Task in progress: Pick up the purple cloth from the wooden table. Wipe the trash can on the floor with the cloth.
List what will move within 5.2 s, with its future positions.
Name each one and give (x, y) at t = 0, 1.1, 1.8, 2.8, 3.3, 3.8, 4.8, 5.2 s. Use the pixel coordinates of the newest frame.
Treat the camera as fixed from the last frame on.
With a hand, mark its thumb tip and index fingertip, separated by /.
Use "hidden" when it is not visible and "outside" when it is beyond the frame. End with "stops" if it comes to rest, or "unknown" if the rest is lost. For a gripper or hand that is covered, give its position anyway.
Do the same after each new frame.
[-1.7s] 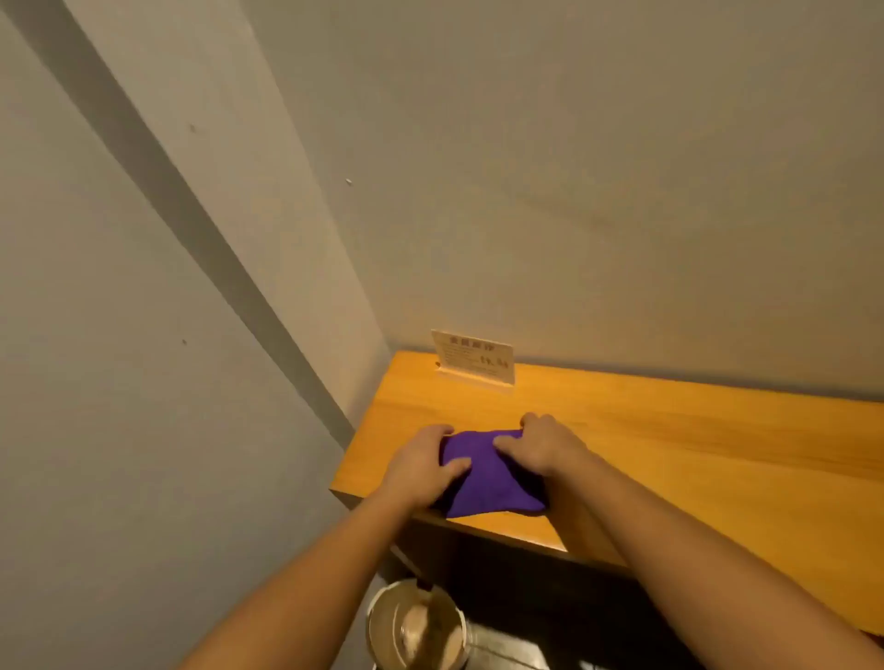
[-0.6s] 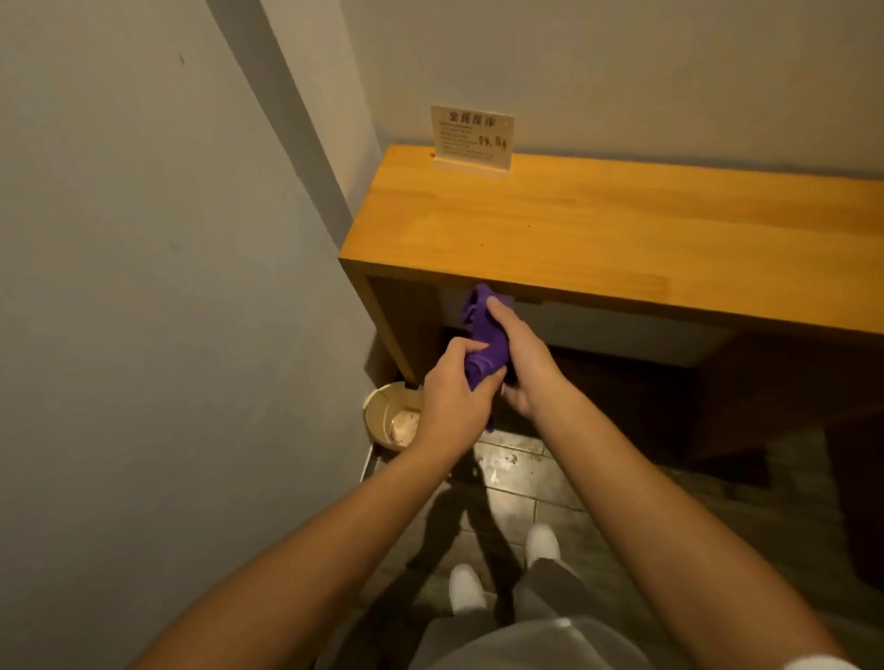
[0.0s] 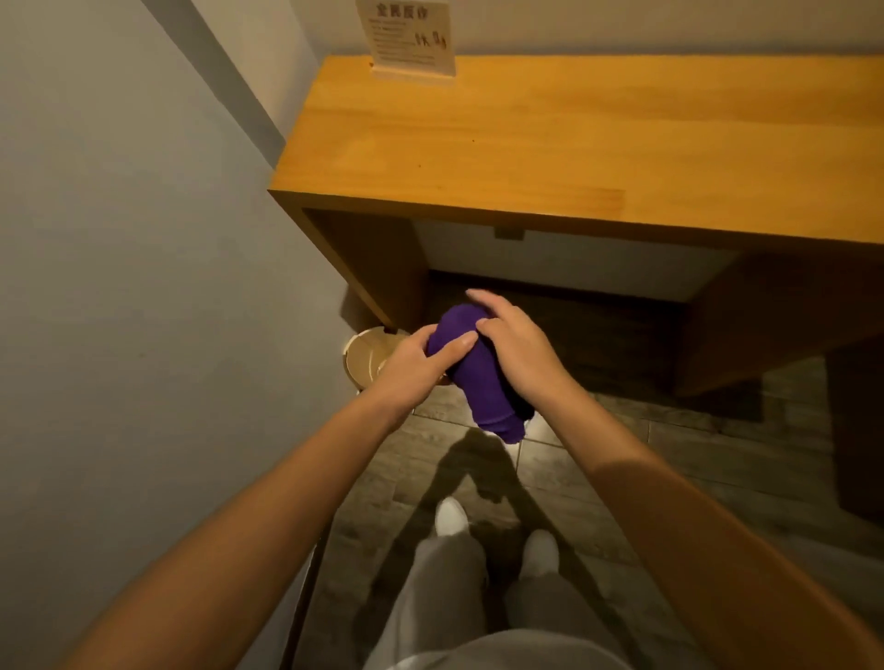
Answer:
purple cloth: (479, 370) (469, 372) (487, 364) (470, 384) (445, 380) (472, 397) (428, 403) (456, 403)
beige plastic trash can: (376, 359) (376, 359) (437, 380) (434, 382) (442, 381) (437, 392) (433, 398) (427, 403)
left hand: (472, 332)/(462, 326) (437, 354)/(436, 354) (423, 386)/(427, 382) (416, 367)/(420, 372) (419, 363)/(431, 366) (423, 387)/(427, 388) (422, 369)/(429, 386) (419, 384)/(421, 394)
right hand: (479, 311)/(469, 290) (462, 368)/(471, 350) (485, 352)/(489, 347) (465, 369)/(466, 361) (426, 371)/(423, 357) (472, 377)/(473, 370) (424, 383)/(424, 368) (457, 383)/(462, 373)

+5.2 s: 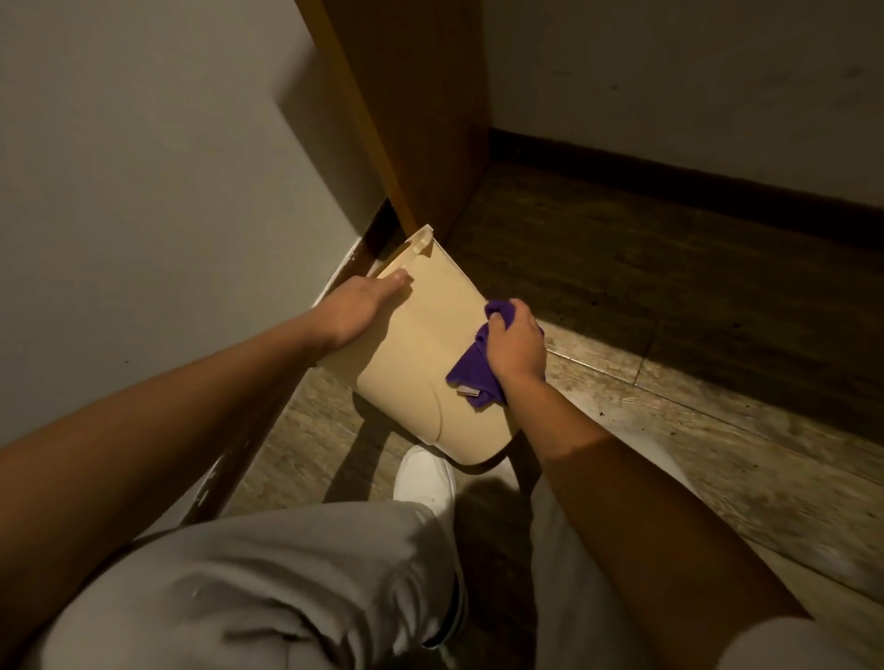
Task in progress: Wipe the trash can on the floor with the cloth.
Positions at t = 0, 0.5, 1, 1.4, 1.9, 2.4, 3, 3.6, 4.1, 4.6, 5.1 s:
purple cloth: (483, 356) (447, 324) (430, 330) (453, 341) (530, 339) (494, 355) (476, 316) (530, 334) (510, 351) (500, 362) (438, 321)
beige plastic trash can: (428, 348) (438, 358) (459, 334) (479, 345) (466, 348) (442, 370) (466, 323) (473, 354) (474, 350) (465, 307) (441, 312)
left hand: (401, 269)/(406, 304) (446, 241)/(451, 251) (427, 250)/(440, 284) (426, 271)/(439, 296) (441, 302)/(442, 313) (489, 263)/(482, 296) (454, 222)/(475, 269) (417, 320)/(422, 330) (442, 246)/(452, 287) (452, 283)/(458, 303) (436, 241)/(455, 281)
right hand: (495, 311)/(512, 299) (451, 278)/(488, 237) (407, 323)/(452, 257) (447, 312)/(476, 270) (544, 284)/(562, 273) (506, 306)/(524, 287) (472, 282)/(501, 244) (541, 280)/(560, 276) (506, 294)/(518, 267) (521, 312)/(542, 292) (438, 293)/(462, 257)

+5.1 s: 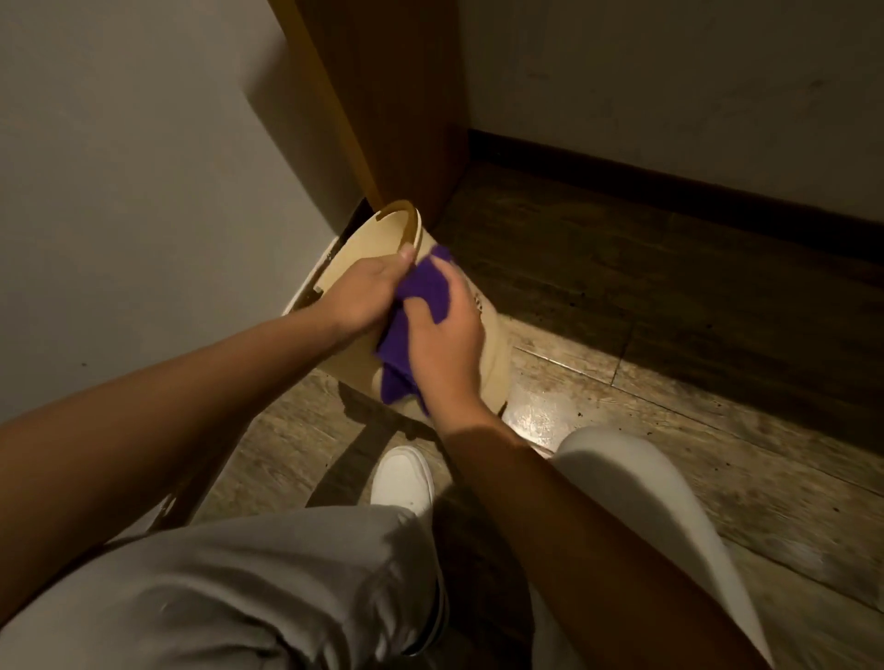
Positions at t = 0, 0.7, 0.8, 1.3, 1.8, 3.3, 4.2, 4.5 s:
purple cloth: (412, 325) (472, 368) (445, 349) (444, 379) (487, 372) (468, 356) (457, 351) (482, 332)
beige plastic trash can: (414, 315) (404, 343) (407, 348) (396, 357) (395, 365) (396, 319) (387, 319) (399, 308)
left hand: (409, 242)/(429, 283) (372, 270)/(382, 299) (384, 251)/(396, 309) (385, 271)/(385, 294) (375, 281)/(375, 282) (308, 347)/(319, 343) (315, 321)/(336, 302) (344, 287)/(350, 264)
right hand: (412, 295)/(436, 260) (478, 320)/(503, 297) (432, 318)/(455, 279) (457, 330)/(479, 310) (509, 323)/(535, 310) (477, 318)/(516, 296) (476, 302)/(501, 288) (482, 300)/(521, 276)

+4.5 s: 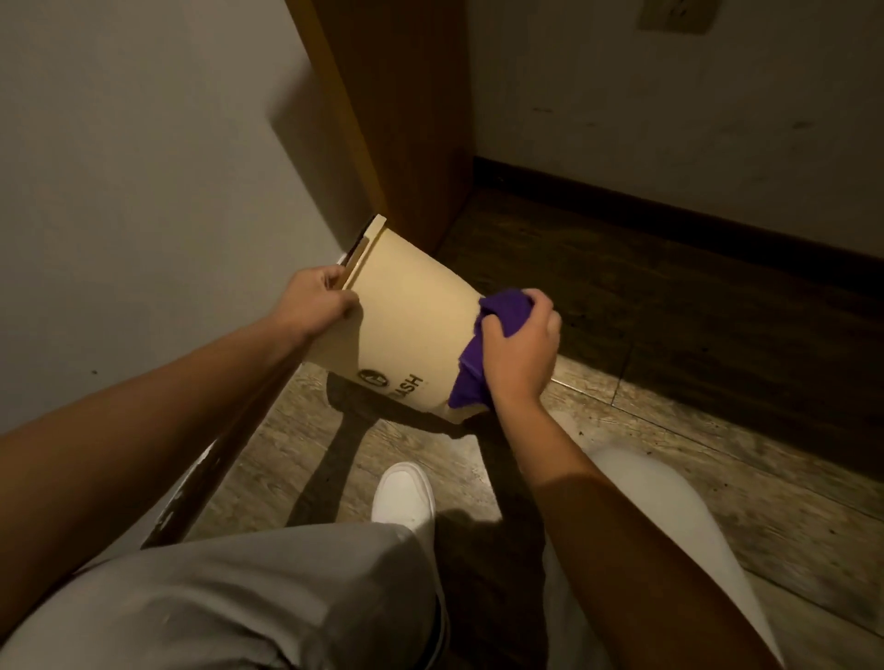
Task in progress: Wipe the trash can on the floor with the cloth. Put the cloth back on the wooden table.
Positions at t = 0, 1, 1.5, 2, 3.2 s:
purple cloth: (488, 345) (497, 357) (504, 299) hidden hidden
beige plastic trash can: (407, 321) (351, 294) (340, 291) stops
left hand: (355, 299)/(362, 276) (401, 335)/(407, 316) (463, 218)/(433, 242) unknown
right hand: (489, 315)/(526, 292) (496, 324)/(521, 302) (477, 281)/(536, 205) unknown

